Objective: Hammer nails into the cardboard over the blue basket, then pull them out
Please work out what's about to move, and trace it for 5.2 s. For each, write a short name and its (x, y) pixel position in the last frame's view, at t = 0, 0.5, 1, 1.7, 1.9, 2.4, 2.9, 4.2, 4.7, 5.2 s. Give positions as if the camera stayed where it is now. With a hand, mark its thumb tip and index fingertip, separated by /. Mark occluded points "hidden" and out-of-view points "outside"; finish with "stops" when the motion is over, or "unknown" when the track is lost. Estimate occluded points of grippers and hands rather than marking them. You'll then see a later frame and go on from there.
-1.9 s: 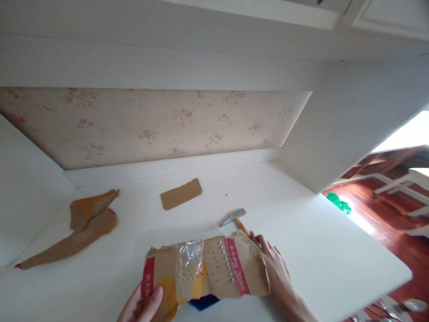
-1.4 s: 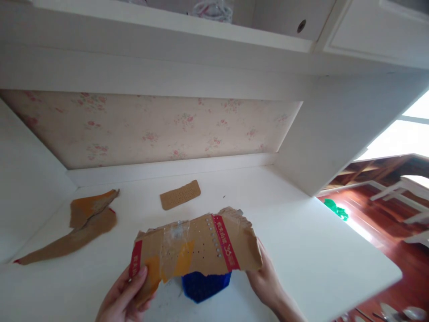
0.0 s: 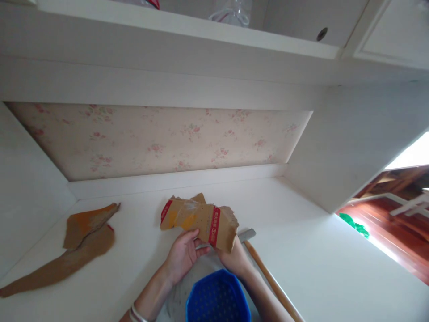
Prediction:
perforated cardboard with red tape: (200, 221) (203, 228) (206, 232) (206, 233) (205, 230) (200, 227) (194, 216) (159, 209) (184, 218) (205, 231)
left hand: (202, 231)/(203, 229) (200, 232)/(203, 229) (203, 234)/(203, 230) (204, 236)/(202, 231) (203, 234)/(202, 229) (200, 233)/(198, 228) (205, 234)/(203, 238) (173, 219)/(171, 229) (187, 222)/(188, 221) (201, 232)/(203, 226)
right hand: (207, 239)/(207, 231) (207, 243)/(206, 244) (209, 246)/(209, 247) (211, 250)/(211, 244) (210, 249)/(211, 246) (216, 238)/(216, 237) (209, 241)/(203, 234) (213, 256)/(202, 253) (215, 247)/(206, 248) (214, 245)/(214, 224)

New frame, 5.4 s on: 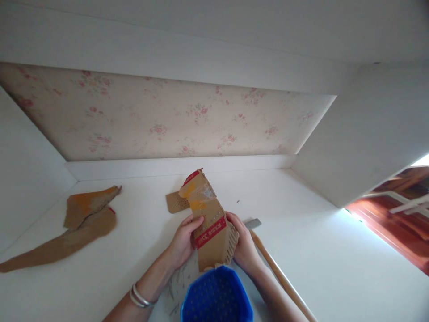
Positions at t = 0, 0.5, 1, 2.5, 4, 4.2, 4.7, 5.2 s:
left hand: (206, 218)/(208, 214) (211, 221)/(211, 217) (211, 220)/(211, 216) (215, 216)/(210, 207) (208, 212)/(210, 206) (214, 220)/(216, 214) (217, 228)/(218, 219) (217, 227)/(217, 219)
right hand: (222, 230)/(219, 218) (222, 225)/(216, 231) (220, 227)/(213, 232) (224, 227)/(219, 221) (218, 229)/(215, 214) (214, 236)/(213, 231) (217, 237)/(214, 241) (219, 235)/(214, 238)

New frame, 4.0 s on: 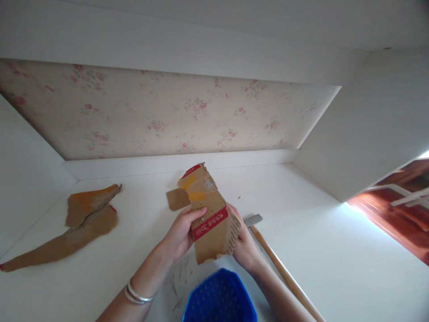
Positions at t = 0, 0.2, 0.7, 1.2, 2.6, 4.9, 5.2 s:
perforated cardboard with red tape: (209, 212) (213, 218) (214, 223) (216, 223) (172, 184) (220, 222) (215, 214)
left hand: (209, 209)/(211, 203) (216, 217)/(217, 211) (218, 225)/(219, 216) (219, 224)/(219, 215) (188, 190)/(184, 186) (222, 216)/(221, 216) (217, 210)/(217, 210)
right hand: (220, 226)/(217, 210) (216, 233)/(215, 227) (218, 234)/(215, 238) (221, 231)/(216, 234) (227, 229)/(216, 228) unknown

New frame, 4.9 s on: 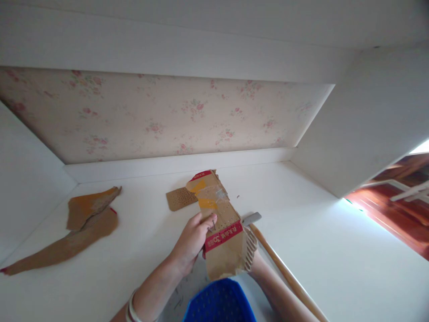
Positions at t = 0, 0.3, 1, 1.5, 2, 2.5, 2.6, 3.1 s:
perforated cardboard with red tape: (219, 221) (213, 213) (212, 205) (200, 200) (176, 189) (181, 188) (181, 188) (128, 216)
steel nail: hidden hidden hidden (222, 226) (214, 221) (217, 224) (217, 224) (215, 220)
left hand: (220, 215)/(220, 215) (215, 209)/(215, 209) (214, 216)/(211, 227) (203, 207)/(198, 216) (192, 198)/(186, 195) (198, 203)/(191, 194) (199, 203)/(192, 194) (144, 222)/(143, 216)

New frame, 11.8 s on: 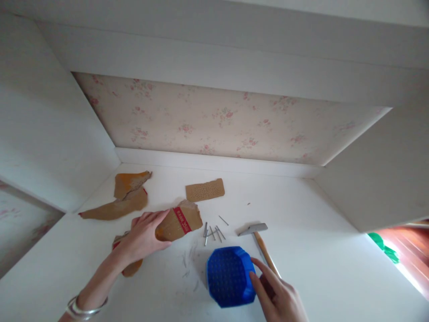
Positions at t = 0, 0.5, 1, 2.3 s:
perforated cardboard with red tape: (161, 229) (217, 271) (211, 275) (200, 277)
blue plastic basket: (231, 276) (232, 307) hidden hidden
left hand: (166, 239)/(168, 210) (219, 304)/(229, 253) (212, 301)/(226, 254) (244, 307)/(244, 285)
right hand: (255, 276)/(251, 260) (232, 222)/(232, 215) (227, 220)/(227, 214) (257, 268)/(251, 258)

